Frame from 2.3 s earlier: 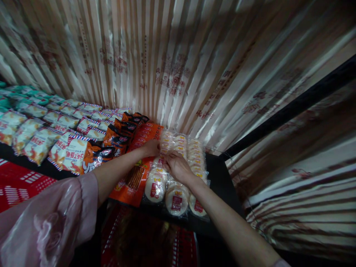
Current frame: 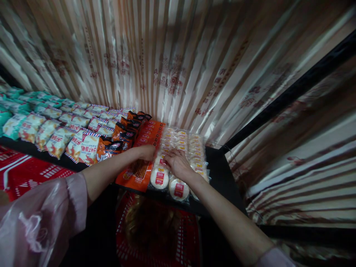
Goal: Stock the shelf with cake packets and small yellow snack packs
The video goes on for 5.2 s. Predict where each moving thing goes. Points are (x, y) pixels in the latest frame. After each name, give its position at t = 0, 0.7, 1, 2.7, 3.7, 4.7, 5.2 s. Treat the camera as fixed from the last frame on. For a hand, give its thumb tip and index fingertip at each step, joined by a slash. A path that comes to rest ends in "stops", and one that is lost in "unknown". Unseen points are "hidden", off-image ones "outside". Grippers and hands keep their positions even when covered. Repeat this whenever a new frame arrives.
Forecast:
left hand: (153, 160)/(152, 162) (155, 160)/(155, 161) (154, 157)/(155, 159) (178, 129)/(179, 130) (180, 129)/(179, 130) (181, 129)/(182, 130) (181, 131)/(180, 133)
right hand: (164, 166)/(165, 163) (165, 164)/(165, 162) (167, 162)/(167, 160) (193, 131)/(190, 134) (190, 129)/(188, 131) (187, 134)/(186, 136) (188, 132)/(187, 134)

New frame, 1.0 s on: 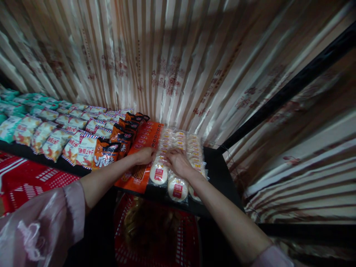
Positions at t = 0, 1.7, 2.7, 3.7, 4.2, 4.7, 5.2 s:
left hand: (153, 158)/(154, 161) (176, 129)/(177, 131) (177, 130)/(177, 131) (179, 130)/(180, 131) (179, 132)/(178, 134) stops
right hand: (165, 163)/(166, 161) (191, 132)/(187, 135) (188, 130)/(186, 131) (185, 135)/(184, 137) (186, 133)/(185, 135) (184, 140)/(182, 140) (186, 139)/(184, 140)

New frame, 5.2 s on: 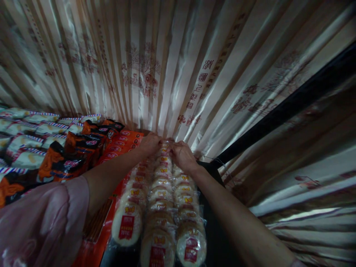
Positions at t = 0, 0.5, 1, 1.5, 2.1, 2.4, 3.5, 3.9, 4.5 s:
left hand: (160, 144)/(161, 145) (161, 148)/(160, 149) (161, 149)/(159, 149) (160, 148)/(159, 150) (162, 150)/(161, 150) (159, 156)/(159, 156) stops
right hand: (170, 153)/(167, 154) (169, 149)/(169, 150) (166, 161)/(165, 163) (169, 163)/(168, 165) (168, 157)/(170, 158) (168, 157)/(170, 159) (170, 173)/(171, 180) (166, 175)/(169, 180) (171, 167)/(170, 170)

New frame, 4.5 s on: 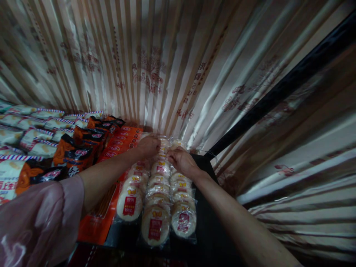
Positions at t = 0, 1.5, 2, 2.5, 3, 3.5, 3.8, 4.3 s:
left hand: (157, 147)/(157, 148) (157, 154)/(156, 156) (158, 155)/(157, 156) (156, 163)/(154, 163) (156, 163)/(155, 163) (155, 161)/(155, 161) (155, 172)/(152, 173) (153, 172)/(152, 173)
right hand: (168, 158)/(167, 161) (164, 170)/(165, 172) (166, 166)/(167, 166) (166, 169)/(164, 170) (163, 180)/(162, 182) (165, 174)/(164, 174) (165, 173)/(164, 173) (160, 190)/(161, 192)

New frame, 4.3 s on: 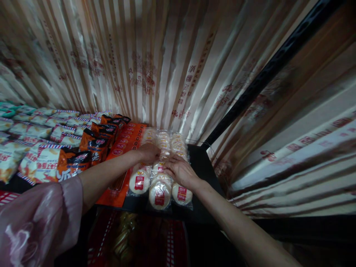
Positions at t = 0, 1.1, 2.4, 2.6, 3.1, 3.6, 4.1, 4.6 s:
left hand: (157, 158)/(156, 159) (155, 164)/(155, 165) (156, 165)/(155, 166) (155, 164)/(155, 166) (156, 163)/(154, 165) (164, 141)/(164, 144) (171, 132)/(173, 133) unknown
right hand: (163, 170)/(165, 172) (166, 165)/(165, 165) (156, 175)/(152, 175) (154, 174)/(151, 174) (155, 173)/(154, 174) (183, 142)/(180, 143) (189, 134)/(184, 134) (186, 135)/(183, 135)

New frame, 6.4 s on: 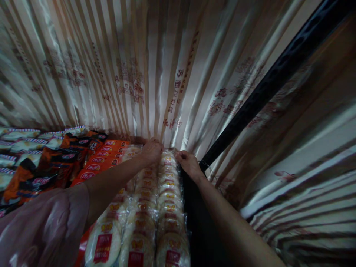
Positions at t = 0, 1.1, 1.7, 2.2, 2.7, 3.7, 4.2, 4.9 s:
clear-wrapped round cake packet: (169, 169) (169, 168) (168, 168) (168, 169) (168, 171) (168, 173) (168, 177) (168, 179)
left hand: (160, 151)/(161, 153) (161, 154)/(162, 156) (158, 158)/(160, 159) (158, 157)/(160, 158) (158, 157)/(160, 158) (159, 164)/(160, 164) (158, 163)/(160, 164) (159, 171)/(160, 172)
right hand: (176, 155)/(175, 157) (175, 165)/(178, 167) (175, 162)/(178, 166) (178, 163)/(181, 169) (176, 170)/(179, 171) (177, 166)/(180, 170) (176, 176)/(178, 180) (179, 176)/(178, 178)

